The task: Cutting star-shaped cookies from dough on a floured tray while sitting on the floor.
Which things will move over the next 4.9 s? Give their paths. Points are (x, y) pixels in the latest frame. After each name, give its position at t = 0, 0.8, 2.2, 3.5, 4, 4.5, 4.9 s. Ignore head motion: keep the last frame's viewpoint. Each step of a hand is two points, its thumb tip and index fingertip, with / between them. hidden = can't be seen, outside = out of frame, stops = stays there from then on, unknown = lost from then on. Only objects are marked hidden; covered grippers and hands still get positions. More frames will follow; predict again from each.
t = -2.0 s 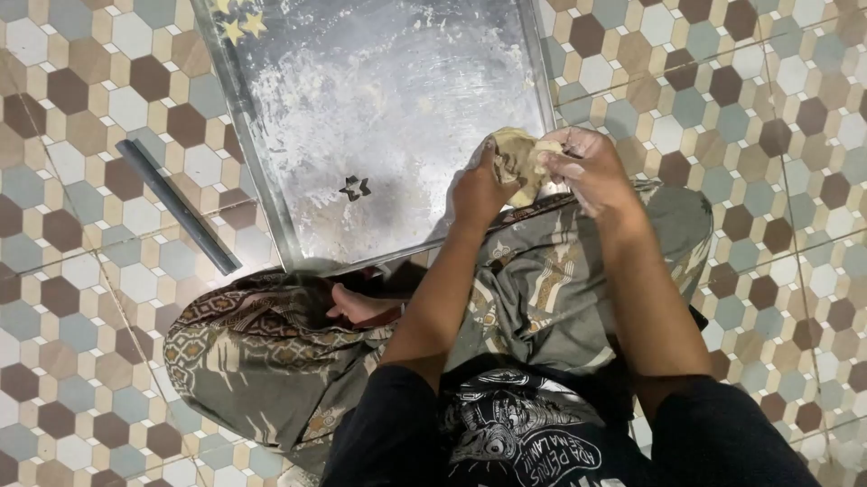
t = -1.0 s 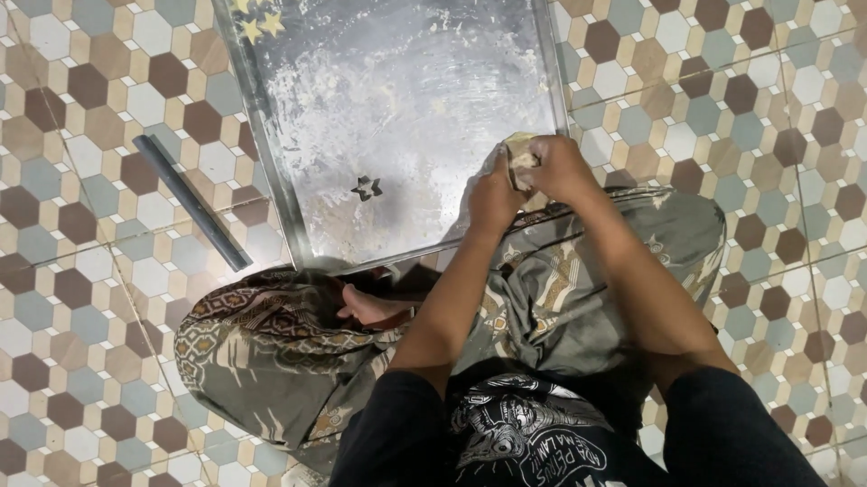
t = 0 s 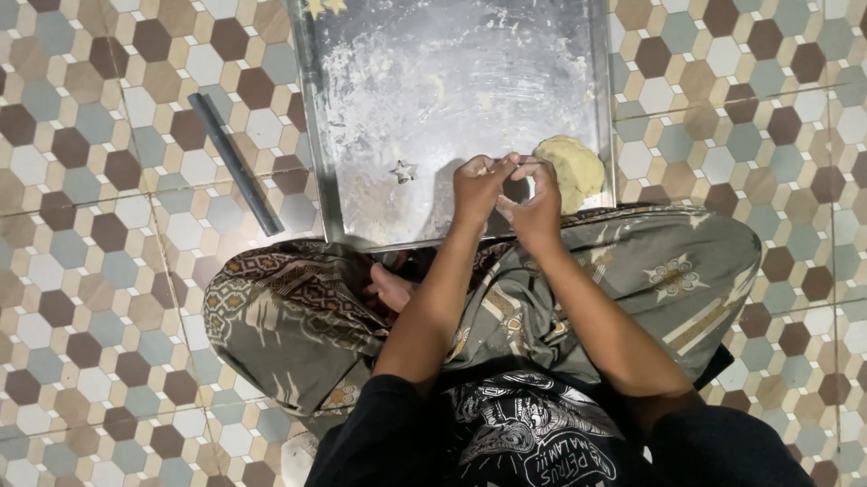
small piece of dough: (480, 168) (335, 155) (386, 167) (377, 181) (385, 178) (412, 158) hidden
left hand: (509, 155)/(499, 174) (363, 146)/(345, 132) (372, 144)/(387, 148) (347, 144)/(370, 175) (366, 154)/(383, 142) (423, 135)/(435, 176) (495, 189)/(494, 174)
right hand: (495, 196)/(516, 182) (370, 216)/(371, 215) (476, 142)/(471, 110) (437, 176)/(450, 127) (439, 168)/(457, 121) (502, 166)/(499, 138) (509, 157)/(494, 163)

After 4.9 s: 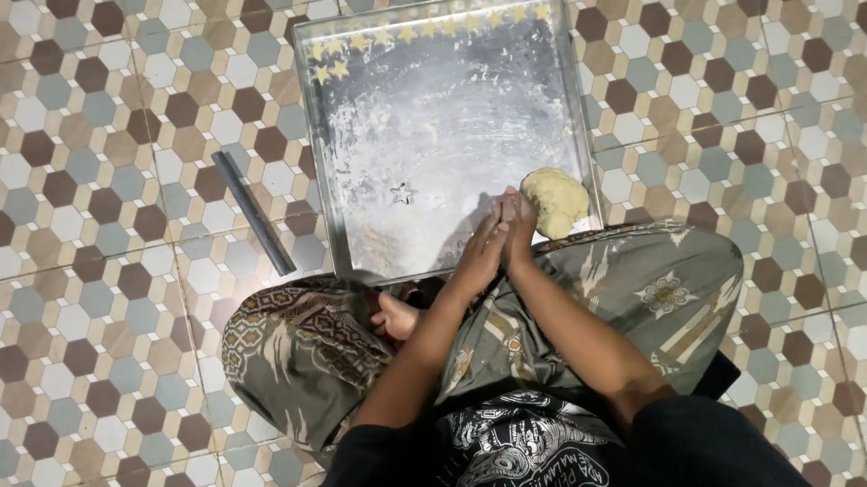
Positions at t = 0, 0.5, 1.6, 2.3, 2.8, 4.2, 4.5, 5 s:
left hand: (502, 221)/(500, 210) (438, 203)/(461, 200) (447, 189)/(477, 192) (437, 190)/(469, 210) (450, 187)/(468, 198) (459, 192)/(465, 199) (462, 187)/(464, 199) (493, 194)/(475, 195)
right hand: (512, 194)/(498, 200) (459, 220)/(469, 217) (461, 211)/(464, 215) (455, 215)/(455, 210) (443, 230)/(445, 194) (443, 227)/(449, 179) (451, 217)/(466, 166) (477, 197)/(485, 200)

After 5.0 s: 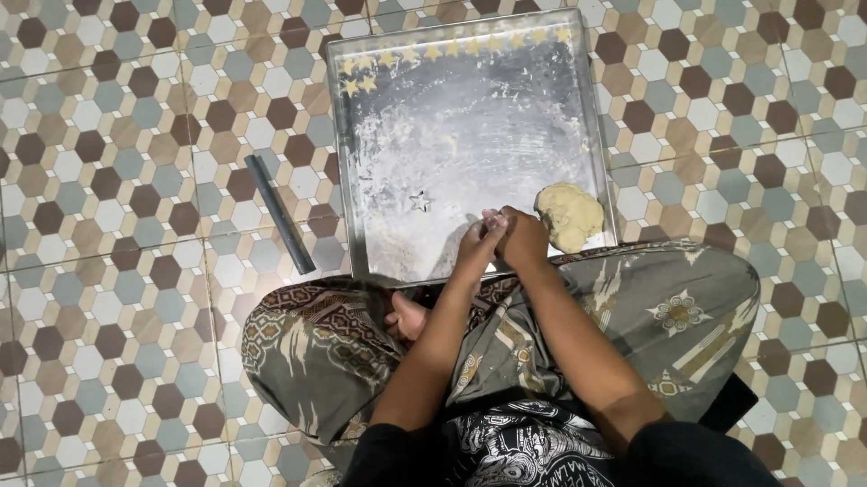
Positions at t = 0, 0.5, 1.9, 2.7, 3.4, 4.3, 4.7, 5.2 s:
small piece of dough: hidden (484, 224) hidden (462, 212) (480, 223) (489, 229) (489, 231) (508, 242)
left hand: (508, 220)/(491, 221) (505, 214)/(490, 216) (472, 201)/(482, 216) (464, 203)/(470, 216) (492, 210)/(491, 233) (493, 212)/(488, 244) (474, 202)/(490, 237) (511, 238)/(508, 251)
right hand: (492, 223)/(500, 227) (493, 222)/(491, 224) (489, 219)/(491, 249) (496, 208)/(484, 231) (486, 230)/(476, 224) (503, 206)/(492, 226) (493, 213)/(485, 224) (506, 220)/(500, 222)

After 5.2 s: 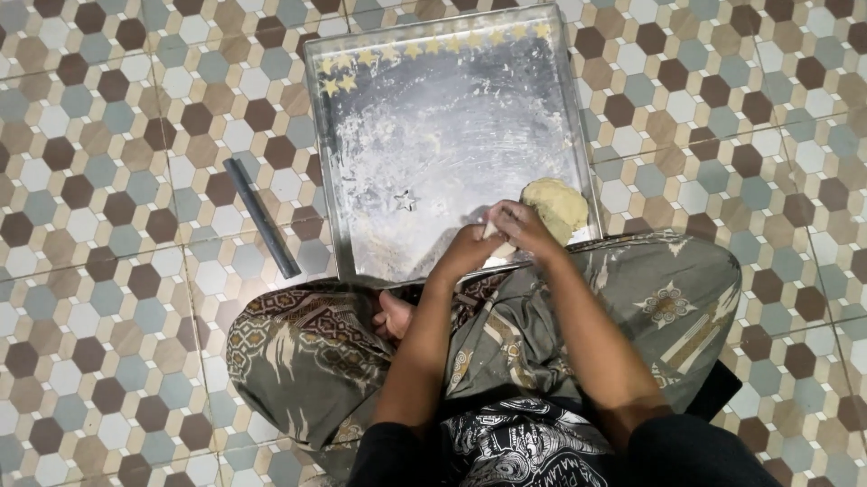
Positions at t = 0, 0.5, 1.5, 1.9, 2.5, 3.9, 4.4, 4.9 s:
small piece of dough: (497, 239) (497, 230) (483, 225) (475, 215) (469, 218) (478, 220) (475, 223) (470, 211)
left hand: (500, 236)/(498, 249) (502, 231)/(501, 237) (473, 207)/(473, 235) (382, 217)/(378, 222) (359, 215)/(360, 216) (462, 207)/(468, 205) (461, 214)/(461, 216) (407, 202)/(401, 195)
right hand: (495, 217)/(489, 220) (505, 203)/(505, 207) (485, 204)/(484, 217) (488, 202)/(484, 212) (480, 207)/(478, 216) (479, 212)/(479, 209) (479, 213)/(476, 214) (480, 207)/(473, 200)

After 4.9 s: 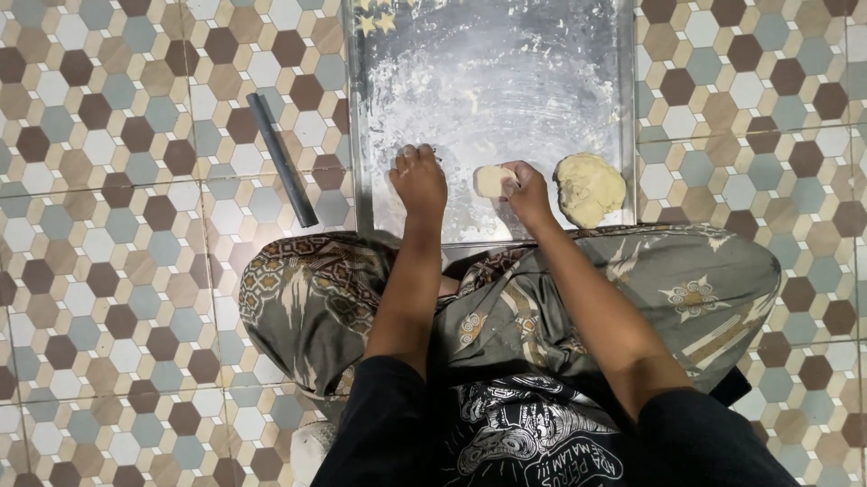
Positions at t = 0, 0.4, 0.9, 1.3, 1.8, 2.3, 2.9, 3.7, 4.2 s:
small piece of dough: (494, 180) (471, 169) (478, 178) stops
metal star cookie cutter: (429, 156) (423, 169) (412, 194) (405, 212) stops
gray pipe rolling pin: (282, 160) (282, 160) (282, 160) (286, 171) (326, 124) (475, 175) (475, 166) (478, 182) (479, 177)
left hand: (430, 162)/(424, 154) (428, 173)/(419, 158) (401, 214)/(394, 199) (305, 202)/(284, 203) (336, 170)/(324, 173) (439, 185)/(435, 173) (459, 159)/(449, 132) (460, 181)/(447, 150) (461, 175)/(446, 147)
right hand: (506, 177)/(500, 169) (485, 167)/(488, 150) (519, 205)/(519, 207) (517, 199)/(520, 207) (514, 215)/(524, 213) (500, 169)/(506, 132) (492, 145)/(496, 113) (495, 166)/(511, 134) (497, 163)/(513, 135)

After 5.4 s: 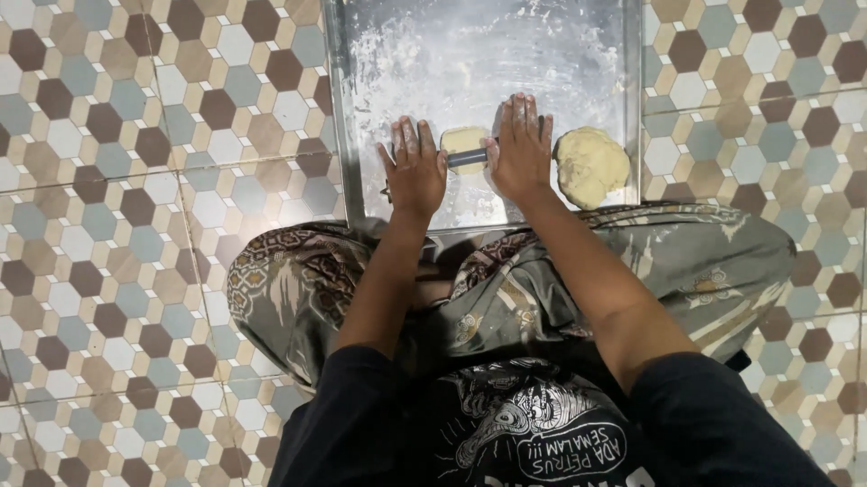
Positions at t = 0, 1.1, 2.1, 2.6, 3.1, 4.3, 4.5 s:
small piece of dough: (466, 149) (463, 130) (465, 163) (462, 152) (455, 163) (455, 163) (441, 178)
gray pipe rolling pin: (467, 158) (465, 134) (469, 162) (466, 163) (468, 173) (453, 174) (424, 143)
left hand: (442, 153)/(422, 123) (432, 109)/(412, 78) (439, 164)/(431, 122) (446, 145)/(410, 115) (442, 163)/(421, 130) (412, 197)/(408, 182) (387, 190)/(380, 176)
right hand: (488, 138)/(507, 104) (482, 92)/(499, 53) (471, 178)/(506, 107) (479, 144)/(512, 102) (490, 149)/(514, 116) (465, 146)/(467, 130) (462, 142)/(470, 135)

